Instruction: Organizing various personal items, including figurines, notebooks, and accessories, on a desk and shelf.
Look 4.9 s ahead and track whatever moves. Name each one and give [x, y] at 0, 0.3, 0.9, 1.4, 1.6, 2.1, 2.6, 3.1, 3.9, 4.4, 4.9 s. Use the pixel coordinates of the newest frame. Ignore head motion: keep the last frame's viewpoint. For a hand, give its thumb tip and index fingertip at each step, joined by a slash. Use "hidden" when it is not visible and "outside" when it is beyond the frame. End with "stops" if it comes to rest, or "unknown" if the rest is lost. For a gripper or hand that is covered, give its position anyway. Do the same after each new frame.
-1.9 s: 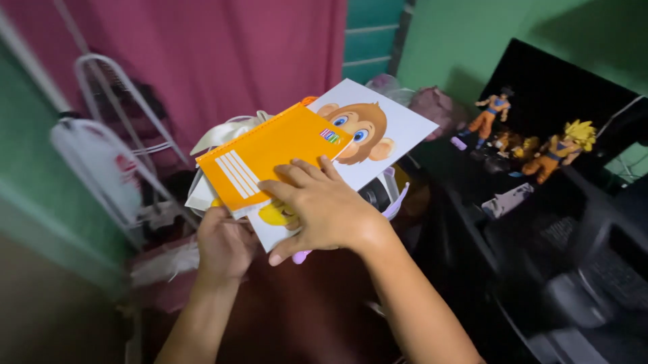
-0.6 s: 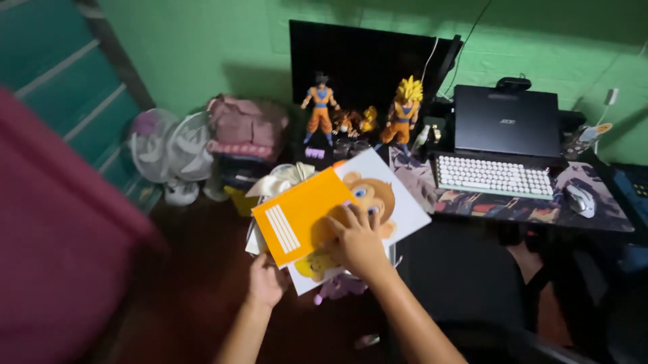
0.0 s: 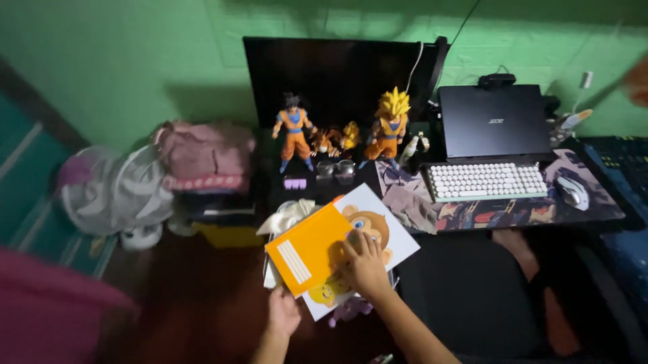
orange notebook with pen: [311, 248] [306, 237] [309, 236] [313, 235] [319, 230] [320, 234] [314, 240] [310, 238] [389, 230] [440, 256] [464, 259]
monkey picture sheet: [354, 243] [347, 233] [346, 232] [350, 229] [352, 229] [352, 229] [349, 227] [348, 221] [438, 216] [508, 251] [524, 276]
rectangular metal tray: [326, 265] [320, 250] [321, 249] [360, 195] stops
purple decorated headband: [350, 308] [330, 283] [333, 274] [349, 264] stops
left hand: [284, 281]/[293, 277] [283, 271]/[292, 268] [285, 270]/[300, 269] [300, 257]/[279, 248] [317, 248]/[297, 220] [319, 244]/[297, 207] [300, 222]/[294, 215] [292, 221]/[292, 212] [371, 210]/[364, 206] [428, 231]/[424, 224] [454, 237]/[454, 229]
right hand: [337, 263]/[342, 239] [329, 253]/[334, 229] [336, 254]/[336, 228] [338, 257]/[341, 229] [346, 256]/[351, 228] [357, 256]/[365, 229] [358, 257]/[367, 227] [373, 237]/[386, 231] [438, 248]/[441, 247] [489, 290]/[497, 293] [511, 322]/[520, 325]

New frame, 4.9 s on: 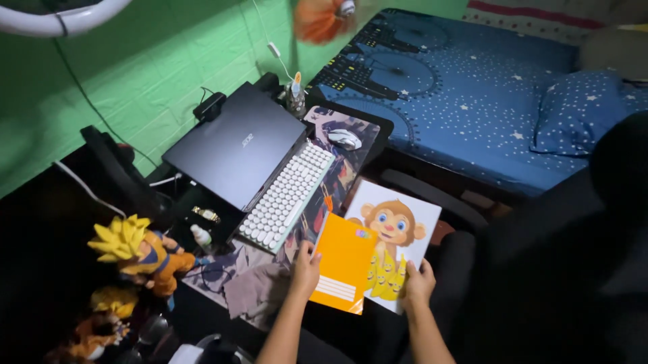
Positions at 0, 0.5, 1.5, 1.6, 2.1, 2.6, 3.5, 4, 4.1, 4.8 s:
orange notebook with pen: [342, 263] [343, 250] [350, 255] [346, 256] [284, 295] [287, 290] [355, 281] [362, 287] [362, 285] [384, 287]
monkey picture sheet: [388, 244] [392, 274] stops
left hand: [319, 255]/[312, 249] [320, 247]/[316, 244] [323, 249]/[317, 245] [319, 252]/[313, 248] [262, 287]/[254, 285] [267, 281]/[259, 279] [330, 275]/[332, 269] [338, 282]/[339, 277] [339, 280]/[341, 271] [301, 268]/[300, 260]
right hand: [408, 261]/[413, 255] [405, 281]/[408, 278] [392, 236]/[391, 239] [386, 228]/[377, 236] [314, 252]/[293, 262] [304, 273]/[299, 264] [369, 280]/[375, 273] [369, 292]/[385, 275] [369, 291]/[384, 275] [318, 259]/[320, 262]

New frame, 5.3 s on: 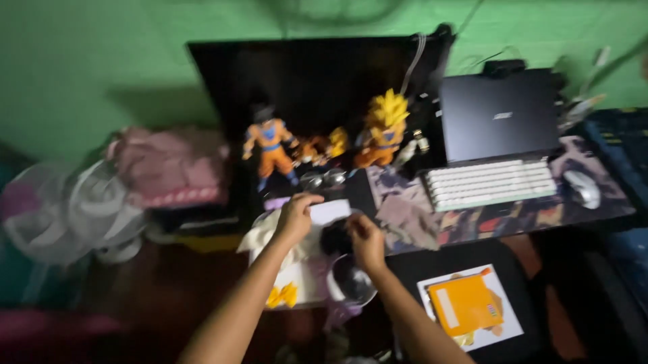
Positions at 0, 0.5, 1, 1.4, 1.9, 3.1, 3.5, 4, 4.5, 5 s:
cream satin bow: [263, 235] [295, 240] [298, 242] [302, 244] [295, 242] [295, 258] [301, 265] [315, 243] stops
black fabric bow: [337, 238] [337, 238] [337, 238] [337, 238] [337, 238] [354, 236] [358, 236] [370, 229] [368, 227] [377, 229]
white paper sheet: [322, 222] [322, 222] [322, 222] [322, 222] [322, 222] [322, 222] [322, 222] [331, 220] [339, 219] [350, 224]
left hand: [308, 209]/[320, 199] [277, 222]/[291, 210] [298, 237]/[305, 227] [297, 239]/[298, 229] [300, 244]/[295, 231] [304, 257]/[302, 248] [320, 241]/[322, 227] [340, 254]/[349, 222] [334, 235]/[343, 207] [343, 217]/[355, 208]
right hand: [351, 226]/[348, 223] [315, 222]/[315, 216] [342, 256]/[341, 253] [329, 257]/[329, 254] [324, 242]/[322, 239] [368, 252]/[371, 239] [367, 259]/[373, 239] [358, 276]/[377, 233] [361, 273]/[378, 233] [363, 274]/[381, 236]

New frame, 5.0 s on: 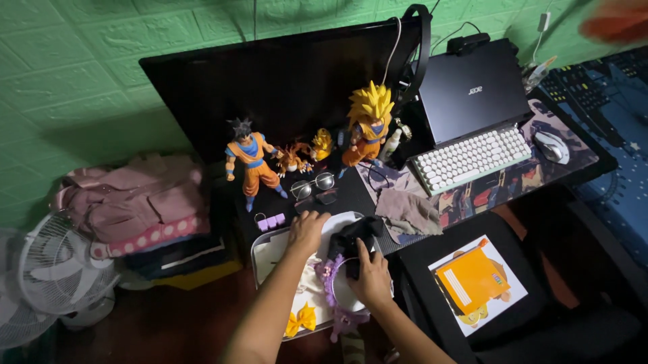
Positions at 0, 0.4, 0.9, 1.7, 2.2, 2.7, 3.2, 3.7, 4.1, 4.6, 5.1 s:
black fabric bow: [355, 235] [356, 236] [343, 231] [346, 232] [343, 244] [334, 237] [334, 237] [334, 237] [334, 237] [334, 237] [337, 242]
purple decorated headband: [331, 291] [331, 291] [331, 291] [331, 291] [331, 291] [331, 310] [329, 315] [332, 303] [334, 299] [334, 300] [321, 308]
white paper sheet: [326, 233] [286, 258] [306, 256] [312, 296] [317, 335] stops
left hand: [317, 226]/[327, 214] [317, 241]/[329, 235] [293, 241]/[303, 229] [341, 236]/[333, 215] [342, 265]/[328, 241] [321, 266]/[318, 260] [323, 264]/[323, 258] [326, 257]/[326, 252] [331, 258]/[328, 250] [331, 255]/[324, 249] [327, 263]/[321, 250]
right hand: [349, 281]/[359, 238] [351, 283]/[359, 238] [340, 270]/[342, 230] [349, 258]/[346, 242] [348, 267]/[364, 230] [345, 266]/[382, 232] [381, 243]/[377, 239] [338, 279]/[348, 250] [343, 262]/[351, 252] [348, 289]/[336, 260] [341, 251]/[347, 243]

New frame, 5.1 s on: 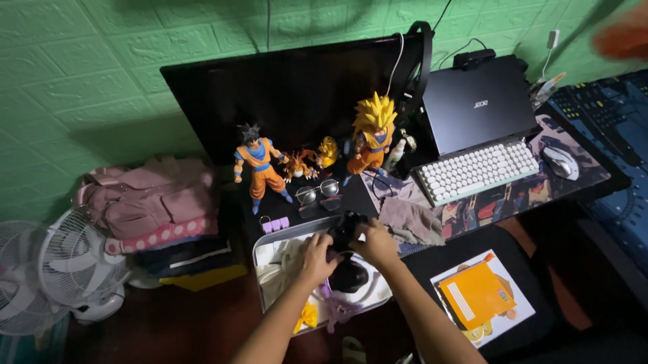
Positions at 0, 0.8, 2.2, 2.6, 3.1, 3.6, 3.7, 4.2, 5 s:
black fabric bow: [347, 231] [343, 216] [335, 230] [341, 229] [342, 237] [346, 234] [345, 237] [351, 237] [330, 242]
left hand: [337, 259]/[332, 245] [345, 255]/[318, 206] [329, 214]/[338, 216] [337, 228]/[328, 216] [337, 240]/[328, 225] [336, 246]/[336, 231] [338, 253]/[334, 236] [348, 257]/[336, 224] [318, 251]/[319, 235]
right hand: [351, 246]/[358, 239] [356, 225]/[366, 222] [348, 239]/[348, 232] [363, 218]/[354, 216] [356, 233]/[350, 228] [358, 236]/[357, 231] [357, 238]/[356, 231] [360, 236]/[359, 229] [327, 264]/[321, 246]

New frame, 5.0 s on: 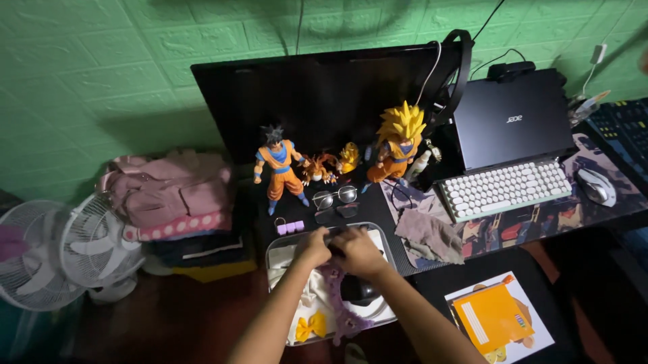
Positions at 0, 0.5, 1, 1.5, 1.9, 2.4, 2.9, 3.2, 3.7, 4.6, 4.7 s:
cream satin bow: [306, 287] [306, 287] [302, 267] [297, 254] [301, 246] stops
black fabric bow: [338, 241] [341, 239] [357, 237] stops
small yellow bow: [311, 327] [311, 327] [311, 327] [311, 327] [304, 320] [314, 297] [310, 266] [303, 269] stops
purple decorated headband: [337, 303] [337, 303] [337, 303] [337, 303] [330, 268] [338, 262] [333, 294] [336, 291] [329, 253] [305, 257] [305, 259]
black computer mouse: [358, 289] [358, 289] [358, 289] [358, 289] [358, 289] [358, 289] [358, 289] [358, 289] [358, 289] [358, 289] [343, 287]
left hand: [325, 249]/[327, 233] [325, 242]/[327, 231] [299, 274]/[293, 260] [285, 249]/[291, 235] [314, 316]/[308, 298] [309, 300]/[307, 288] [313, 280]/[310, 276] [349, 298]/[337, 288] [324, 254]/[321, 253] [295, 263]/[285, 255] [300, 262]/[289, 250]
right hand: [333, 263]/[329, 244] [347, 244]/[350, 217] [314, 266]/[303, 250] [318, 254]/[314, 236] [318, 300]/[315, 278] [328, 297]/[325, 267] [350, 265]/[336, 254] [357, 264]/[343, 249] [360, 251]/[351, 231] [337, 264]/[333, 254] [353, 257]/[348, 247]

